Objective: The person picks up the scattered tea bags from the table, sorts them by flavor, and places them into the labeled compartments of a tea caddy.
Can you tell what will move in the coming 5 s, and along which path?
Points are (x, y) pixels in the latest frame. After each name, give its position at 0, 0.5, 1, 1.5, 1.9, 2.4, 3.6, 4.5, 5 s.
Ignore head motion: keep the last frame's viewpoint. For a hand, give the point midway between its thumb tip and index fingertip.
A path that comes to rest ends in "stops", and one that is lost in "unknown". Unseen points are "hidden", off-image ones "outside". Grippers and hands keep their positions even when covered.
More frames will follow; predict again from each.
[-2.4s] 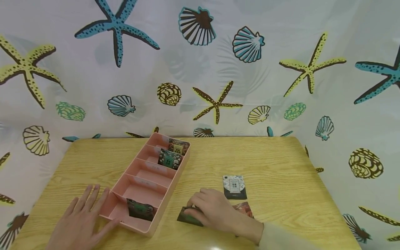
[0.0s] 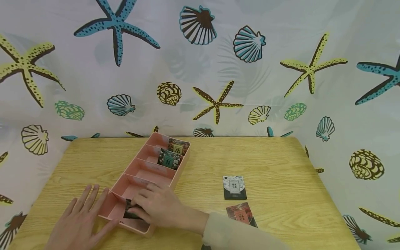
right hand: (129, 199) (132, 200) (145, 200) (169, 199) (185, 199) (201, 201) (219, 208) (217, 203) (215, 199)

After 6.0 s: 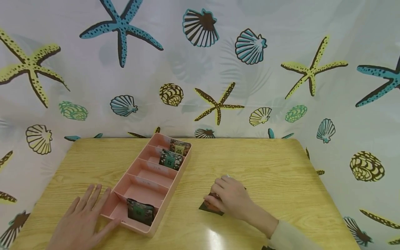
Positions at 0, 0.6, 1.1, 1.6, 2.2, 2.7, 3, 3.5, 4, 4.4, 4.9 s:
red and black tea bag: (213, 203) (195, 201) (181, 192) (165, 186) (152, 183) (150, 189) (152, 189) (155, 189) stops
right hand: (198, 189) (182, 186) (173, 177) (157, 172) (144, 167) (141, 177) (142, 178) (163, 176) (182, 177) (192, 181) (200, 185)

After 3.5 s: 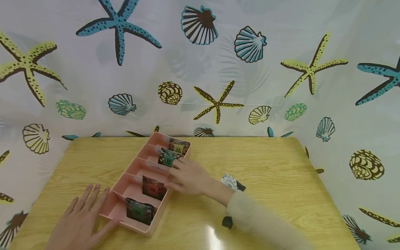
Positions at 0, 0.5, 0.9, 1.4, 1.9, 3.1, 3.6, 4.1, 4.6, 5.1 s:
white and black tea bag: (232, 185) (232, 185) (232, 185) (225, 191) (227, 190) (234, 189) (234, 188) (232, 187) (219, 181) (202, 172)
right hand: (162, 175) (182, 176) (191, 180) (200, 184) (206, 183) (210, 180) (211, 176) (210, 174) (200, 168) (189, 158)

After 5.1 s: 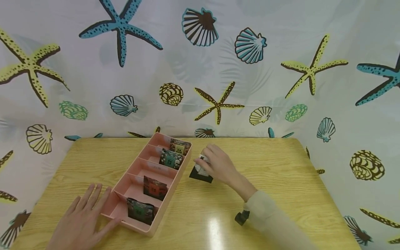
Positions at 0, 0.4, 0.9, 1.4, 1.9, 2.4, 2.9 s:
white and black tea bag: (202, 171) (187, 164) (170, 163) (165, 166) (161, 168) (162, 171) (164, 173)
right hand: (190, 158) (176, 153) (161, 153) (156, 153) (151, 154) (152, 160) (155, 159)

